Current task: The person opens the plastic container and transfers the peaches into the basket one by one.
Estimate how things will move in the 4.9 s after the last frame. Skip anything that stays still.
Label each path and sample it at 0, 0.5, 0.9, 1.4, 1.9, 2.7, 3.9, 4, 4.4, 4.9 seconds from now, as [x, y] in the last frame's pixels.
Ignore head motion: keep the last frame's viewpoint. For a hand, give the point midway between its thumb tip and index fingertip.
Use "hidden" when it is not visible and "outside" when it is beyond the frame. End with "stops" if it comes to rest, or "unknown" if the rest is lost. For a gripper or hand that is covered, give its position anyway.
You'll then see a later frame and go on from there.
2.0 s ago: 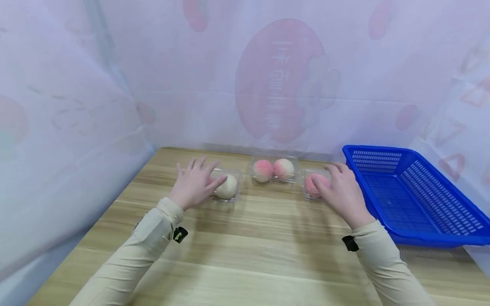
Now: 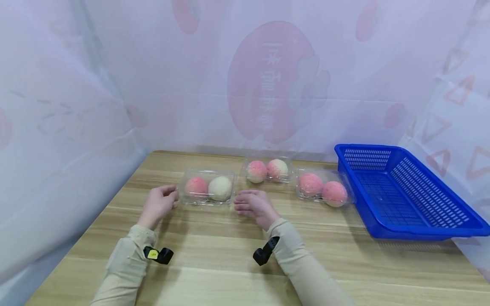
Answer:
clear plastic clamshell container: [208, 188] [208, 189] [209, 188] [213, 192] [228, 196] [254, 208] [252, 214] stops
pale cream peach: [220, 189] [220, 189] [221, 188] [226, 192] [241, 194] [267, 206] [264, 213] [264, 213] [264, 213] [261, 210]
pink peach: [197, 188] [197, 188] [197, 188] [201, 192] [216, 196] [240, 208] [238, 214] stops
left hand: [171, 189] [172, 191] [173, 192] [176, 195] [191, 199] [215, 210] [214, 217] [215, 217] [215, 217] [216, 211]
right hand: [230, 195] [224, 197] [224, 199] [231, 202] [252, 203] [280, 222] [276, 229] [277, 229] [276, 229] [279, 198]

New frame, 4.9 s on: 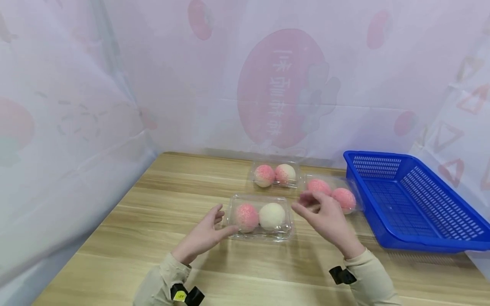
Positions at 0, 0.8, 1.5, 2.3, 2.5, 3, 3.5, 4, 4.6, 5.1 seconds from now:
left hand: [223, 214] [236, 220] [236, 220] [236, 220] [235, 220] [234, 220] [232, 219] [233, 219] [235, 220] [231, 218]
right hand: [287, 203] [258, 228] [256, 227] [254, 228] [253, 228] [253, 226] [253, 227] [253, 225] stops

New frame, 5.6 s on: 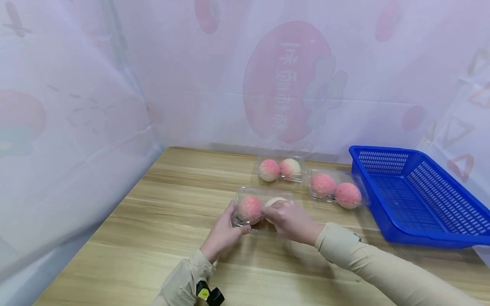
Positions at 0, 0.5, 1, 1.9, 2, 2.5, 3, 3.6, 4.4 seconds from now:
right hand: [258, 214] [258, 211] [258, 204] [259, 184] [259, 181] [262, 169] [279, 154] [279, 164] [275, 189]

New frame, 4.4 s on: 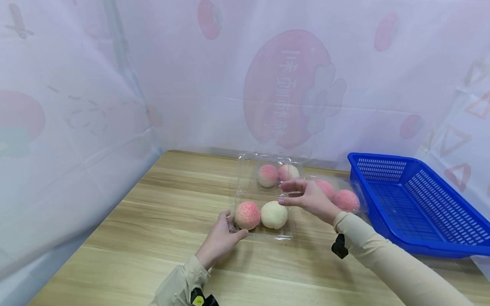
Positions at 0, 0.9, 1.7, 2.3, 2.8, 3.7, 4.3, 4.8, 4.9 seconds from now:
pale cream peach: [274, 215] [274, 215] [273, 218] [273, 220] [273, 219] [273, 221] [280, 203] [290, 202] [293, 201]
right hand: [273, 194] [267, 204] [266, 215] [264, 218] [264, 215] [264, 219] [271, 201] [281, 199] [283, 199]

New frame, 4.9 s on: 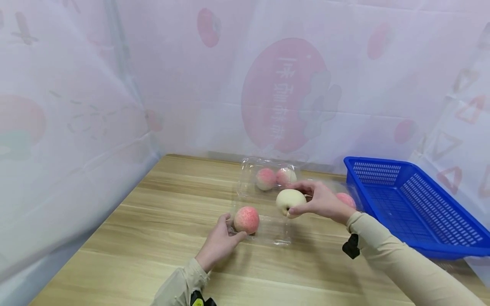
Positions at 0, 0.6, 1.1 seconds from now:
pale cream peach: [291, 202] [298, 197] [314, 191]
right hand: [281, 201] [289, 195] [305, 189]

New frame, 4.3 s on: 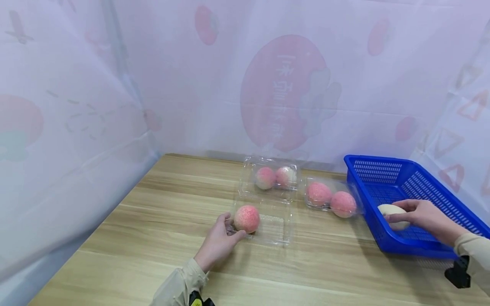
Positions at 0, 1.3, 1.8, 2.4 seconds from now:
pale cream peach: [394, 217] [398, 230] stops
right hand: [381, 211] [382, 195] [373, 188] [335, 189]

